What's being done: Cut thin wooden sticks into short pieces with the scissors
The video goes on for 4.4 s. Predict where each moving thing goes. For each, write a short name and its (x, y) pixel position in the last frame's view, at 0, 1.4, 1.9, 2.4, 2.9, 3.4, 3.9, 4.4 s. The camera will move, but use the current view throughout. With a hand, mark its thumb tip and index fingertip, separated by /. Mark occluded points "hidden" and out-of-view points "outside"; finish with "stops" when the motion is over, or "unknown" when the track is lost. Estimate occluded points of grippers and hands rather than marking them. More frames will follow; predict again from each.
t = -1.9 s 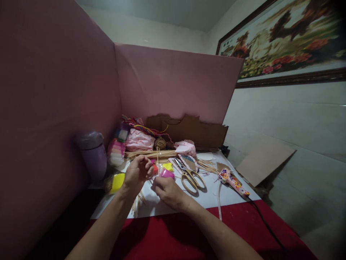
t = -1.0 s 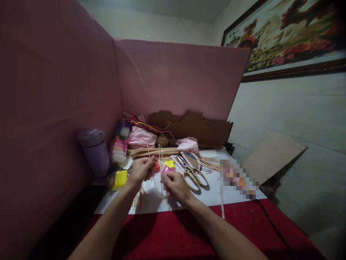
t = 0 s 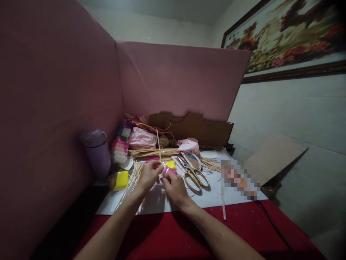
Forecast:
gold-handled scissors: (192, 174) (192, 174) (192, 174) (192, 174) (192, 174) (192, 174) (190, 173) (216, 186)
long thin wooden stick: (160, 153) (163, 149) (159, 146) (162, 147) (161, 147) (160, 146) (161, 150) (172, 149)
short wooden stick: (165, 181) (165, 178) (162, 173) (165, 174) (163, 174) (163, 173) (163, 179) (159, 187)
left hand: (165, 166)/(163, 165) (167, 166)/(167, 168) (164, 157)/(166, 160) (165, 159)/(166, 164) (166, 157)/(163, 164) (166, 158)/(163, 164) (167, 158)/(163, 167) (171, 160)/(165, 168)
right hand: (164, 177)/(164, 181) (167, 182)/(165, 185) (169, 185)/(165, 186) (167, 185)/(165, 186) (164, 182)/(166, 187) (164, 181)/(164, 186) (194, 177)/(191, 168) (207, 189)/(205, 176)

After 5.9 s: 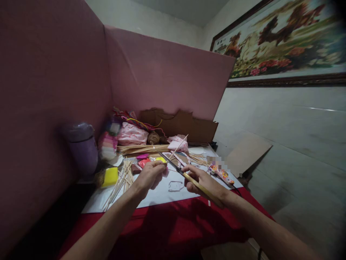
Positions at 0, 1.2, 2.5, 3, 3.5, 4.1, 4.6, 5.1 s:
gold-handled scissors: (191, 181) (190, 181) (184, 186) (184, 185) (185, 188) (183, 189) (188, 188) (179, 167)
long thin wooden stick: (171, 157) (174, 155) (174, 155) (175, 151) (172, 152) (172, 152) (154, 147) (170, 150)
short wooden stick: hidden (136, 186) hidden hidden (142, 188) (142, 186) (140, 181) (147, 182)
left hand: (168, 164)/(164, 173) (163, 165)/(164, 168) (162, 163)/(155, 174) (162, 162)/(161, 166) (166, 165)/(156, 172) (164, 165)/(154, 172) (157, 157)/(150, 163) (164, 161)/(160, 166)
right hand: (184, 186)/(181, 175) (179, 189)/(183, 177) (173, 197)/(178, 181) (173, 195)/(178, 180) (174, 202)/(178, 180) (172, 205)/(177, 182) (177, 189)/(181, 180) (181, 165)/(181, 165)

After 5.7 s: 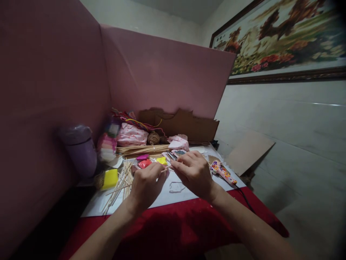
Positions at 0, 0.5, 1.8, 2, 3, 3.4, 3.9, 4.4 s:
short wooden stick: (130, 186) (129, 187) (118, 175) hidden hidden hidden hidden hidden
bunch of short wooden sticks: (122, 184) (122, 184) (122, 184) (122, 184) (126, 181) (125, 173) (124, 158) (125, 163)
translucent glue stick: hidden hidden hidden hidden hidden hidden (116, 137) (119, 155)
left hand: (166, 172)/(167, 175) (164, 170)/(160, 179) (124, 151)/(126, 157) (129, 159)/(126, 164) (129, 180)/(127, 176) unknown
right hand: (174, 167)/(171, 164) (169, 167)/(172, 172) (159, 168)/(159, 171) (153, 176)/(154, 180) (139, 205)/(137, 196) (140, 202)/(138, 196) stops

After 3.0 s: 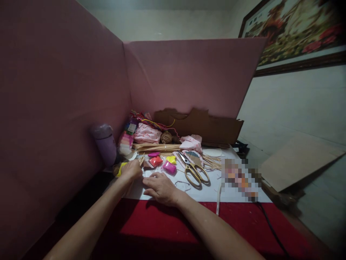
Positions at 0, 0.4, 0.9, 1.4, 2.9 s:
bunch of short wooden sticks: (135, 172) (132, 165) (128, 152) (129, 156) (92, 158)
translucent glue stick: hidden hidden (128, 135) (130, 150) (143, 155)
right hand: (144, 193)/(144, 186) (145, 191)/(144, 187) (145, 189)/(145, 185) (145, 189)/(145, 185) (156, 138)/(153, 144)

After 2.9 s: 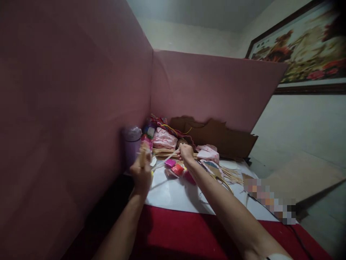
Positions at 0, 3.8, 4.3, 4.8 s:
bunch of short wooden sticks: (143, 160) (186, 168) (181, 167) (187, 162)
translucent glue stick: (165, 160) (146, 165) stops
right hand: (179, 144)/(176, 149) (180, 162)/(177, 159) (176, 154)/(174, 171) (183, 144)/(181, 160)

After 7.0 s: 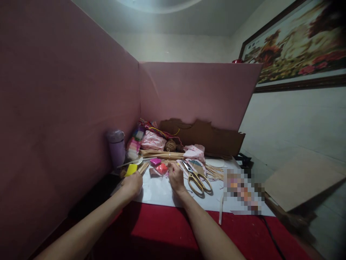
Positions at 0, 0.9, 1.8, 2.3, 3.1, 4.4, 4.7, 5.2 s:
bunch of short wooden sticks: (137, 176) (139, 175) (144, 169) stops
long thin wooden stick: hidden hidden hidden hidden (201, 143) (170, 157) (171, 154) (193, 146)
left hand: (139, 179)/(140, 179) (145, 178)/(139, 179) (172, 160)/(170, 161) (170, 159)/(171, 157) (202, 142)/(202, 144) (161, 166)/(168, 163) (165, 169)/(173, 166) (150, 163)/(149, 163)
right hand: (170, 163)/(167, 170) (172, 162)/(170, 168) (177, 164)/(176, 168) (180, 162)/(177, 166) (214, 158)/(210, 156) (173, 162)/(170, 164) (177, 157)/(170, 165) (184, 155)/(180, 162)

